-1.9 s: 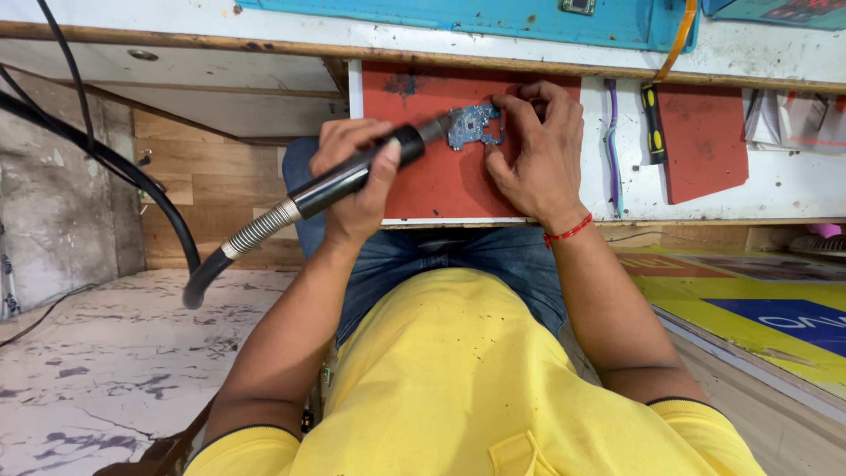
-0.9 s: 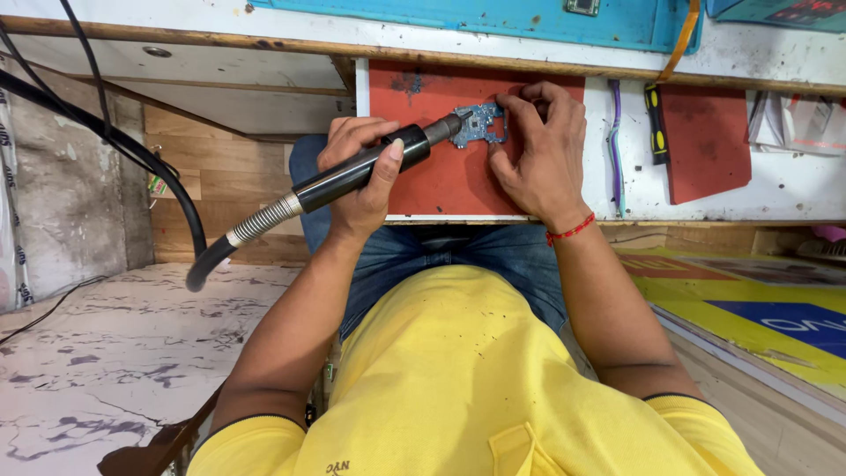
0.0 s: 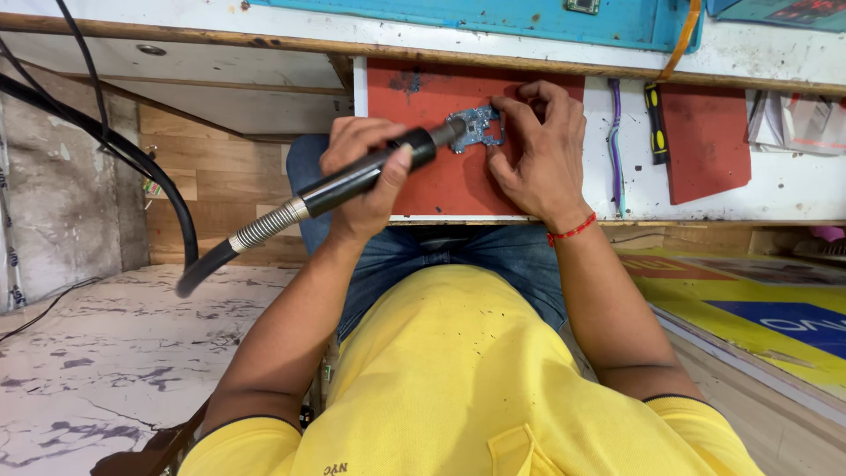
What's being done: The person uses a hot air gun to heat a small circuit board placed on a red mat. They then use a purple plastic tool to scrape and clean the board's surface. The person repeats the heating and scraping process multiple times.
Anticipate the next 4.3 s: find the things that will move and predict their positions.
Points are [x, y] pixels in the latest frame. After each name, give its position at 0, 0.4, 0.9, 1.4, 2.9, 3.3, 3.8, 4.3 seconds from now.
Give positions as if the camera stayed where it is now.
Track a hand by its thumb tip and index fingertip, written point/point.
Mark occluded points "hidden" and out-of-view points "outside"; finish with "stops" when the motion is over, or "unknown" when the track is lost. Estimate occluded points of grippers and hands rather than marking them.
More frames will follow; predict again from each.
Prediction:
left hand: [411, 156]/[402, 139] [417, 164]/[407, 143] [418, 162]/[411, 143] [412, 156]/[404, 136] [407, 154]/[400, 136] [391, 147]/[388, 131] [398, 147]/[391, 129] [421, 160]/[410, 134]

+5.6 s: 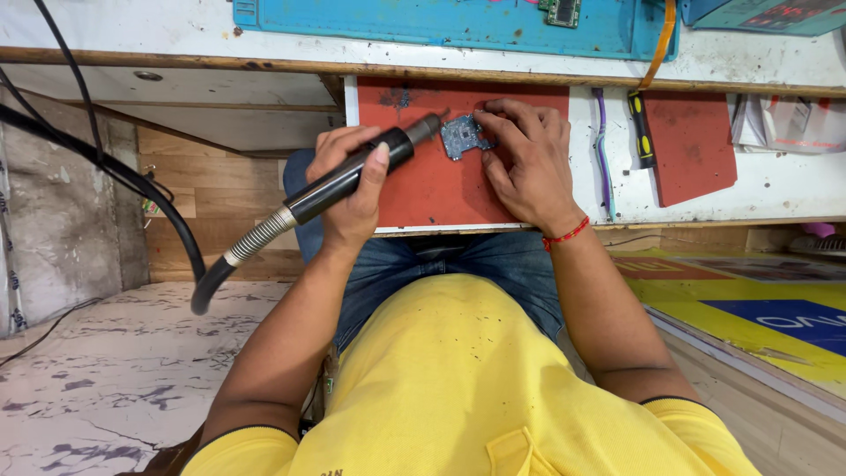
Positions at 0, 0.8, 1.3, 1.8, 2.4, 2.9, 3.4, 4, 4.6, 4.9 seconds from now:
black hot air gun: [342, 180] [345, 198] [338, 199] [342, 199] [344, 203] [333, 211] [343, 221] [348, 220] [324, 201] [339, 211]
small blue circuit board: [464, 136] [467, 144] [465, 150] [463, 151] [461, 155] [460, 151] [458, 148] [459, 148] [451, 142] [452, 143]
left hand: [385, 150]/[377, 133] [391, 170]/[383, 155] [382, 173]/[375, 157] [389, 172]/[381, 156] [385, 170]/[380, 155] [379, 181]/[374, 167] [394, 194]/[387, 174] [396, 192]/[387, 172] [364, 168]/[355, 151] [383, 182]/[368, 163]
right hand: [487, 157]/[478, 114] [487, 165]/[488, 113] [490, 168]/[484, 125] [488, 170]/[483, 124] [480, 168]/[473, 123] [488, 173]/[460, 129] [491, 169]/[463, 127] [492, 167]/[461, 123] [483, 161]/[461, 116] [487, 162]/[464, 117]

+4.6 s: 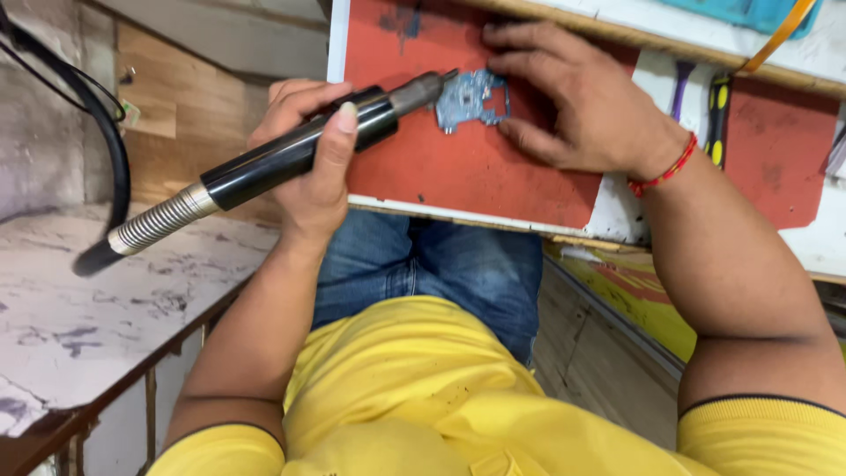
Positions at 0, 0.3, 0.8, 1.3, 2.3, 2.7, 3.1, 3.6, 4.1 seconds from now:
black hot air gun: [291, 155] [307, 171] [317, 177] [323, 172] [301, 173] [317, 186] [305, 165] [306, 181] [316, 190]
small blue circuit board: [469, 99] [471, 102] [469, 104] [469, 107] [482, 124] [477, 110] [480, 113] [483, 113] [489, 119]
left hand: [348, 117]/[341, 94] [369, 140]/[354, 112] [389, 151]/[373, 116] [395, 152]/[387, 114] [363, 143]/[362, 120] [390, 161]/[382, 128] [362, 128]/[354, 101] [370, 151]/[361, 122] [389, 171]/[381, 138]
right hand: [507, 131]/[488, 65] [512, 133]/[493, 68] [511, 134]/[491, 65] [508, 138]/[489, 76] [518, 153]/[505, 95] [512, 145]/[492, 76] [509, 144]/[493, 79] [512, 145]/[494, 82] [513, 147]/[515, 87]

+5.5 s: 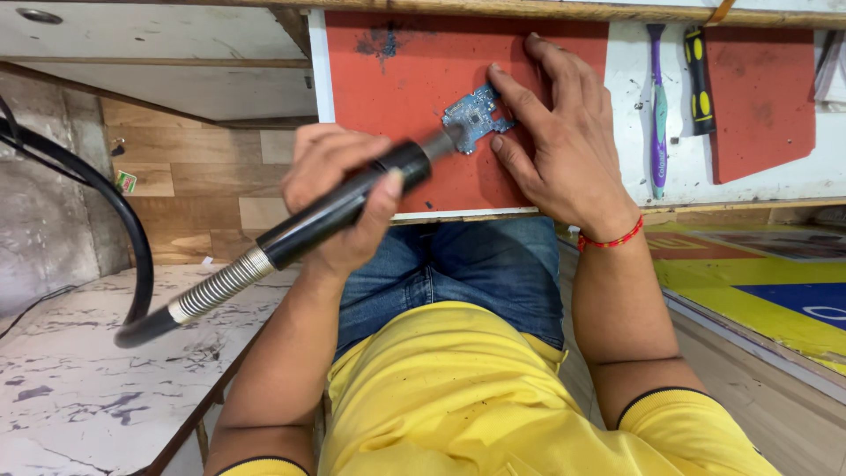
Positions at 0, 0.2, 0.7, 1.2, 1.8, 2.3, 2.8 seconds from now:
black hot air gun: [334, 212] [344, 225] [347, 224] [336, 210] [323, 201] [334, 218] [338, 219]
left hand: [398, 174]/[380, 147] [410, 192]/[393, 159] [413, 192]/[399, 162] [397, 181]/[382, 145] [384, 165]/[370, 138] [400, 191]/[384, 160] [409, 198]/[396, 161]
right hand: [497, 147]/[497, 72] [499, 146]/[499, 77] [505, 144]/[502, 76] [514, 132]/[519, 91] [508, 147]/[506, 80] [509, 140]/[510, 82] [501, 148]/[498, 82]

